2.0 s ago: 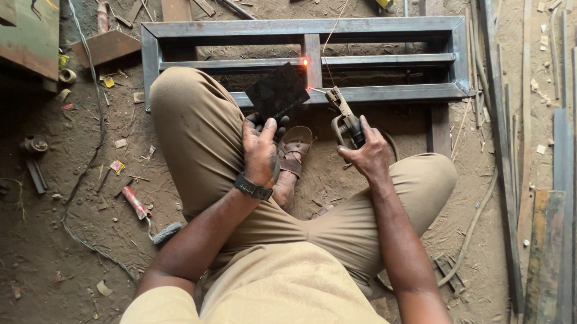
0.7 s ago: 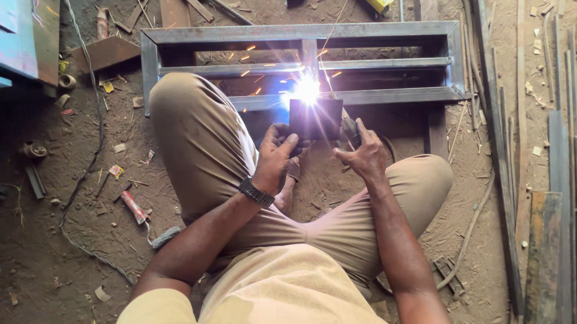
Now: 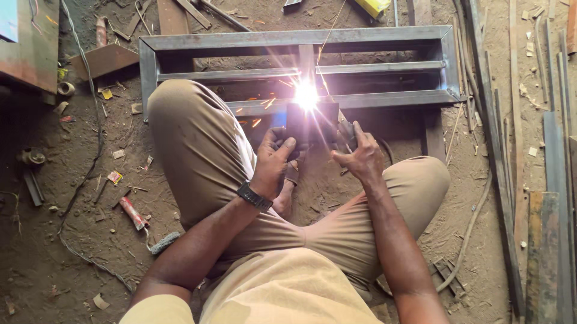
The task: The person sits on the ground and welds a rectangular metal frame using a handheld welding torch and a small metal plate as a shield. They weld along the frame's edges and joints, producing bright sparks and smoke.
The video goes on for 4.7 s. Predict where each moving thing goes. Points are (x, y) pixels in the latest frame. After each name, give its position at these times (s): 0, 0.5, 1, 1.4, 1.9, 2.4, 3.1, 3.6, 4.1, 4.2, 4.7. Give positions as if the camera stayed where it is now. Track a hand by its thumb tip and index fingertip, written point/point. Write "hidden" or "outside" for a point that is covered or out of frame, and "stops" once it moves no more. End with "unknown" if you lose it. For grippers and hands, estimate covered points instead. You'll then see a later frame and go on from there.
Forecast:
dark welding shield plate: (313, 122) (273, 98) (301, 110) (310, 121) (311, 120) (307, 118) (292, 106) (317, 122) (317, 123) (316, 123) (275, 98)
left hand: (292, 140)/(291, 132) (269, 130)/(262, 121) (285, 134)/(281, 126) (292, 140)/(291, 131) (291, 140)/(290, 131) (289, 139)/(286, 129) (278, 133)/(276, 124) (297, 142)/(295, 132) (296, 143)/(295, 133) (299, 142)/(295, 136) (270, 128)/(263, 119)

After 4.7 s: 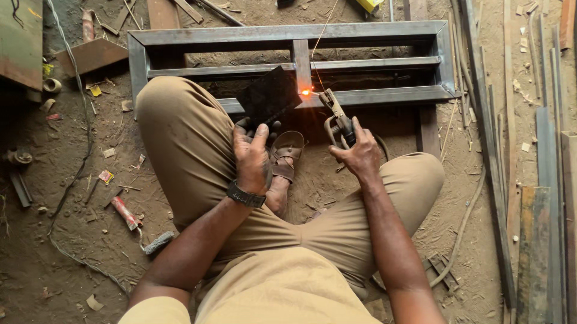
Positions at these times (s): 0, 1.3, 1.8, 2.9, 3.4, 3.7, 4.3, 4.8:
dark welding shield plate: (270, 95) (309, 117) (279, 96) (313, 124) (313, 123) (278, 95) (287, 37) (280, 29)
welding torch (electrode holder): (341, 118) (341, 123) (342, 115) (345, 125) (344, 124) (358, 90) (361, 41) (347, 48)
left hand: (264, 125)/(258, 116) (291, 138)/(289, 126) (269, 127)/(265, 117) (294, 144)/(292, 134) (294, 143)/(294, 132) (268, 122)/(255, 114) (280, 75)/(273, 60) (280, 67)/(272, 57)
right hand: (330, 152)/(358, 117) (328, 149)/(356, 117) (330, 146)/(359, 115) (329, 150)/(357, 118) (330, 149)/(358, 119) (344, 125)/(375, 90) (356, 72)/(375, 41) (346, 78)/(359, 45)

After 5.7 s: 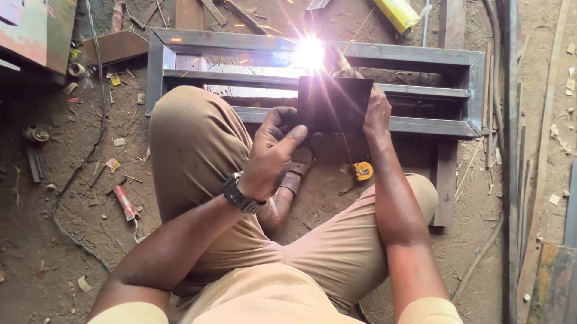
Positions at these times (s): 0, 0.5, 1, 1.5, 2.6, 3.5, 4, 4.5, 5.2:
right hand: (358, 92)/(356, 75) (355, 92)/(357, 79) (359, 93)/(362, 88) (365, 93)/(364, 89) (356, 95)/(362, 77) (350, 95)/(357, 85) (350, 95)/(356, 81) (358, 91)/(358, 93) (351, 93)/(356, 88)

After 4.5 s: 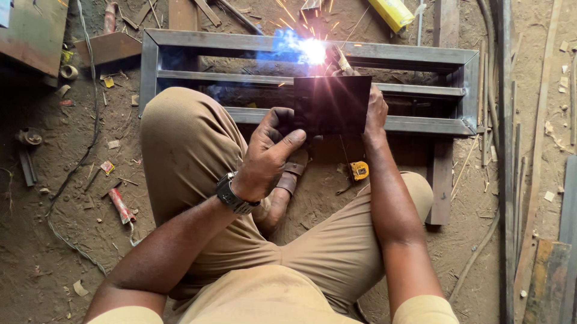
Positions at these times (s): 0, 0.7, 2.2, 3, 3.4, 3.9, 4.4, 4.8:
dark welding shield plate: (332, 105) (332, 105) (333, 107) (330, 107) (283, 80) (315, 67) (313, 95) (287, 62)
welding torch (electrode holder): (342, 66) (343, 65) (347, 66) (368, 76) (380, 82) (412, 125) (408, 140) (404, 136)
thin bent copper wire: (329, 63) (329, 63) (329, 63) (329, 63) (329, 63) (329, 63) (322, 70) (303, 45)
left hand: (301, 132)/(299, 117) (302, 132)/(301, 117) (302, 135)/(301, 120) (300, 137)/(299, 123) (259, 114)/(255, 98) (322, 41)/(328, 43) (319, 67)/(315, 69) (294, 36)/(289, 36)
right hand: (357, 87)/(357, 89) (350, 90)/(356, 84) (369, 87)/(363, 83) (369, 91)/(369, 77) (358, 111)/(396, 87) (390, 142)/(404, 136) (387, 153)/(399, 150) (384, 148)/(396, 145)

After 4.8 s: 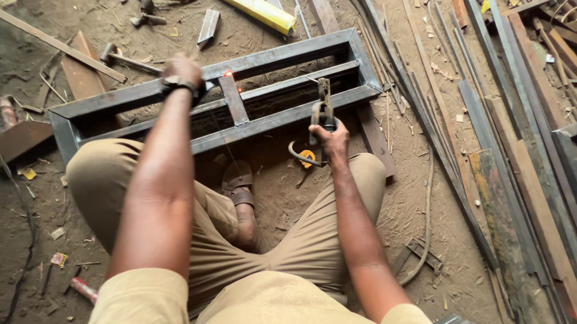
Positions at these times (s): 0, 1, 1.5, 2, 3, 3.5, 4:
dark welding shield plate: (198, 90) (221, 85) (255, 74) (269, 106) (270, 138) stops
welding torch (electrode holder): (324, 110) (345, 121) (360, 121) (370, 116) (375, 63) (362, 60) (360, 62)
thin bent copper wire: (194, 67) (262, 53) (335, 74) (321, 72) (310, 105) (308, 109) (308, 112)
left hand: (193, 64)/(190, 67) (238, 38)/(239, 31) (283, 56)/(269, 53) (296, 95)/(290, 103) (299, 130)/(297, 133) (302, 130)/(296, 136) (302, 131)/(294, 140)
right hand: (312, 126)/(322, 120) (342, 122)/(341, 122) (361, 119)/(356, 123) (369, 119)/(365, 122) (361, 75)/(373, 72) (348, 70)/(377, 61) (344, 73)/(376, 61)

